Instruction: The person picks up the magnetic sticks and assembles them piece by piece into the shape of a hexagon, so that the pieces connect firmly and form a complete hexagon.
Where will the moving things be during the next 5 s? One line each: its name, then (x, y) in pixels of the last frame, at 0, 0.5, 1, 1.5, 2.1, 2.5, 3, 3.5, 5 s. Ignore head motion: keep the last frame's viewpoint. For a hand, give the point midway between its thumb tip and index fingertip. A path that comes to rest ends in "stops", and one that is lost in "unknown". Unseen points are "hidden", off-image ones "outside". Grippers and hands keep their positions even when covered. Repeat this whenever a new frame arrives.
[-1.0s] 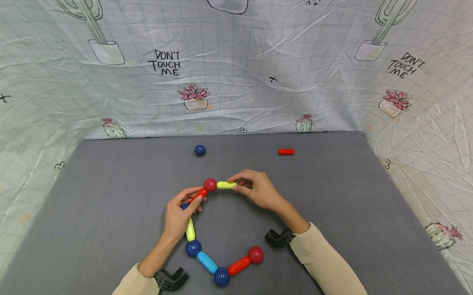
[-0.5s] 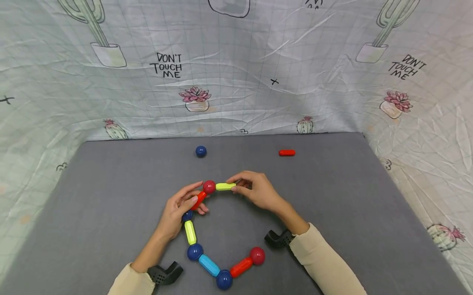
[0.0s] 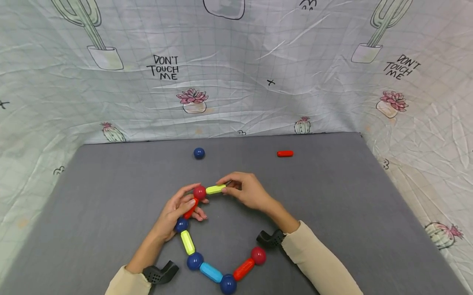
chain of magnetic sticks and balls: (188, 242) (191, 252) (190, 255) stops
blue magnetic ball: (199, 153) (199, 153) (199, 153) (199, 153) (201, 159) (207, 163) (218, 160) (218, 178) (211, 186)
right hand: (218, 188) (209, 191) (203, 179) (198, 159) (195, 161) (200, 162) (211, 161) (213, 179) (205, 188)

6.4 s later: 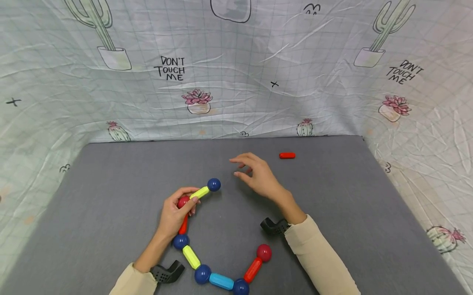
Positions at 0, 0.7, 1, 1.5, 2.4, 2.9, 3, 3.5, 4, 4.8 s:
chain of magnetic sticks and balls: (191, 257) (192, 258) (192, 258) (191, 258) (191, 258) (192, 257) (191, 257) (191, 257) (191, 257) (192, 267)
red magnetic stick: (287, 155) (287, 155) (287, 155) (286, 157) (277, 160) (261, 162) (257, 162) (240, 173) (230, 186) (222, 190)
right hand: (231, 169) (273, 154) (282, 155) (283, 159) (275, 159) (259, 162) (255, 163) (237, 175) (227, 186) (221, 190)

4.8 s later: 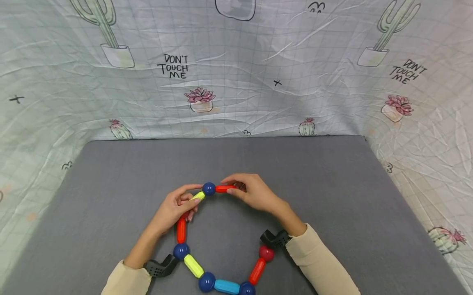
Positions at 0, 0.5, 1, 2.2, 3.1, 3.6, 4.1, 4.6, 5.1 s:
chain of magnetic sticks and balls: (194, 265) (193, 263) (193, 263) (212, 248) (215, 241) stops
right hand: (223, 188) (238, 192) (258, 250) (258, 207) (245, 185) (240, 183) (237, 183) (235, 177) (231, 183)

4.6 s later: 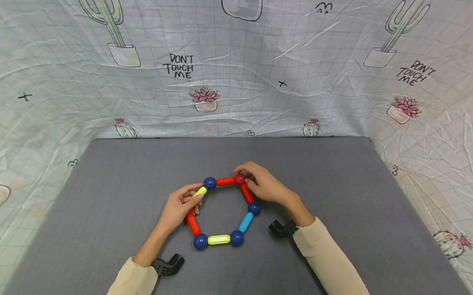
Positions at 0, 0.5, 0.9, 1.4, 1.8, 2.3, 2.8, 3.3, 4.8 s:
chain of magnetic sticks and balls: (219, 239) (218, 238) (219, 239) (224, 242) (225, 241) (229, 241) (231, 240) (232, 238) (226, 237)
left hand: (201, 192) (201, 191) (201, 191) (202, 193) (200, 196) (203, 203) (204, 203) (204, 204) (198, 199)
right hand: (238, 177) (235, 183) (235, 182) (235, 183) (240, 189) (244, 205) (248, 203) (254, 199) (249, 199)

